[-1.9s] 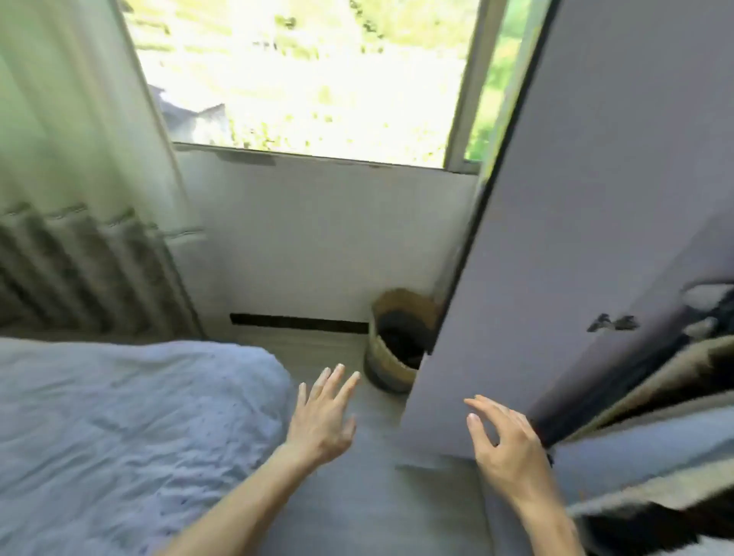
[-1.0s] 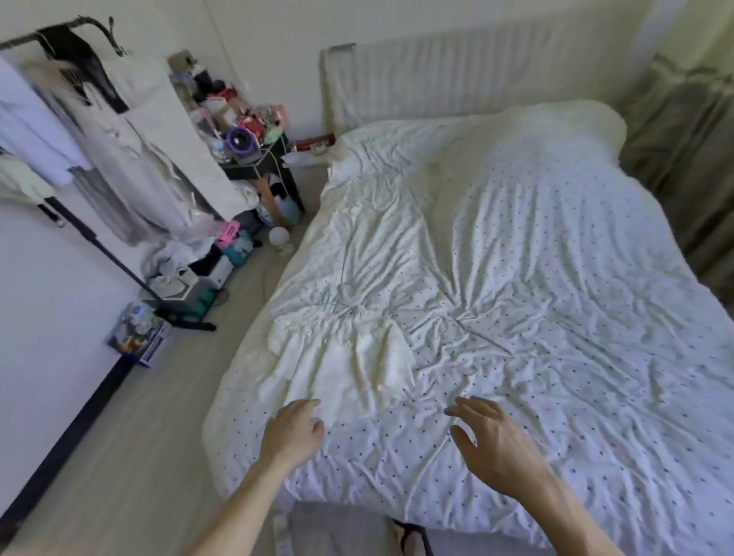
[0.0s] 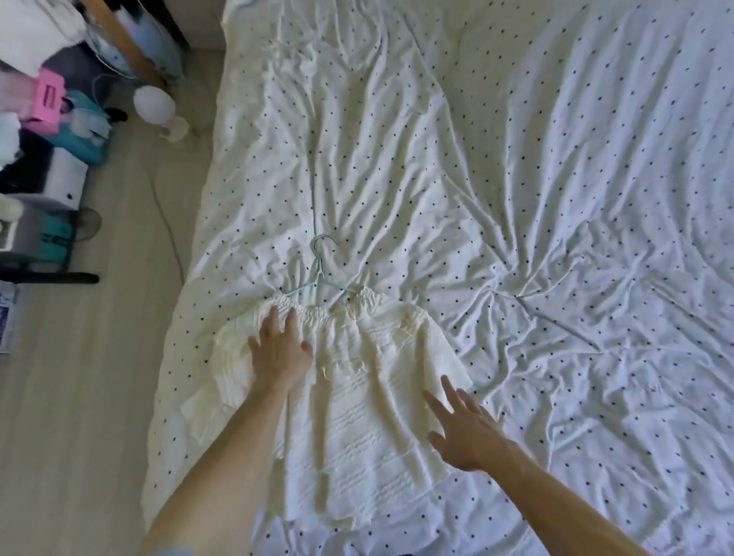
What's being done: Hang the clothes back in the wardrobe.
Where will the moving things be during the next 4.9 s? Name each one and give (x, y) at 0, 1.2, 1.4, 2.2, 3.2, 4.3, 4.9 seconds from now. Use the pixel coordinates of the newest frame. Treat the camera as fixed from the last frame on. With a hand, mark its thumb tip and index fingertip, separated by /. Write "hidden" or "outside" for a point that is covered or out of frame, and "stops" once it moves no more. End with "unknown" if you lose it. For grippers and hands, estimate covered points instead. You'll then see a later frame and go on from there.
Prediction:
cream blouse on a hanger: (342, 407) outside outside outside outside hidden hidden
left hand: (307, 340)/(291, 309) outside outside unknown
right hand: (428, 429)/(425, 385) outside outside unknown

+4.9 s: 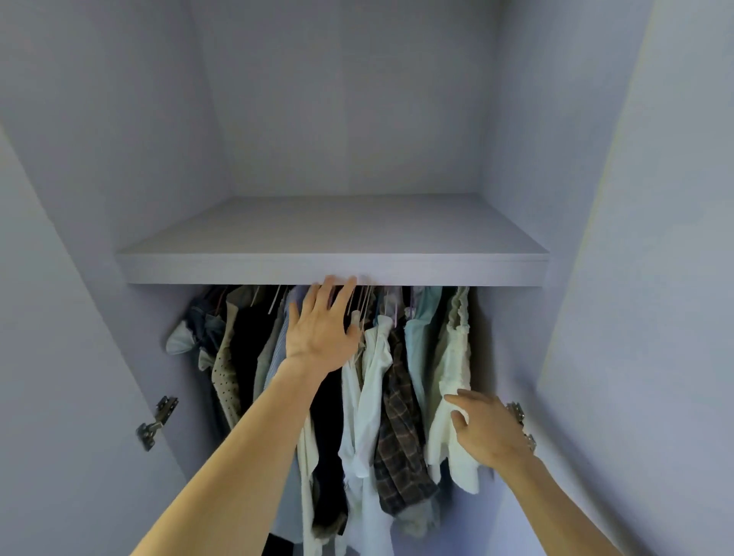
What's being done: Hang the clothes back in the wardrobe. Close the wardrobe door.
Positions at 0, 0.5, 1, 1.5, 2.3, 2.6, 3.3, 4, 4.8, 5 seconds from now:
plain wardrobe door: (654, 298) (654, 298) (654, 298) (679, 427) (522, 425) (468, 311) (450, 199) (404, 286) stops
wardrobe door with long black handle: (60, 390) (60, 390) (60, 390) (60, 390) (60, 390) (60, 390) (60, 390) (60, 390) (60, 390) outside
left hand: (355, 321)/(348, 271) outside outside outside outside (329, 467)/(354, 435) (312, 332)/(325, 360) (180, 540)/(180, 502) outside outside
right hand: (457, 407)/(444, 389) outside outside outside outside (419, 438)/(408, 388) (368, 289)/(361, 250) (317, 411)/(292, 368) outside outside

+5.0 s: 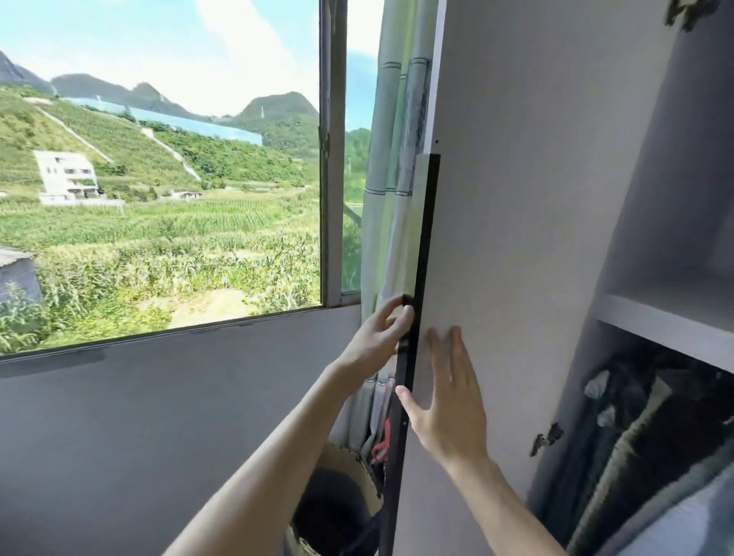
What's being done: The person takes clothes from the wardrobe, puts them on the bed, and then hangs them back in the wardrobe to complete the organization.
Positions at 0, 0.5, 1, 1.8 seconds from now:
wardrobe door with long black handle: (516, 258) (556, 342) (693, 313) (705, 241)
left hand: (414, 308)/(421, 300) (544, 394)/(525, 394) outside outside
right hand: (393, 385)/(437, 327) (513, 481)/(541, 424) outside outside

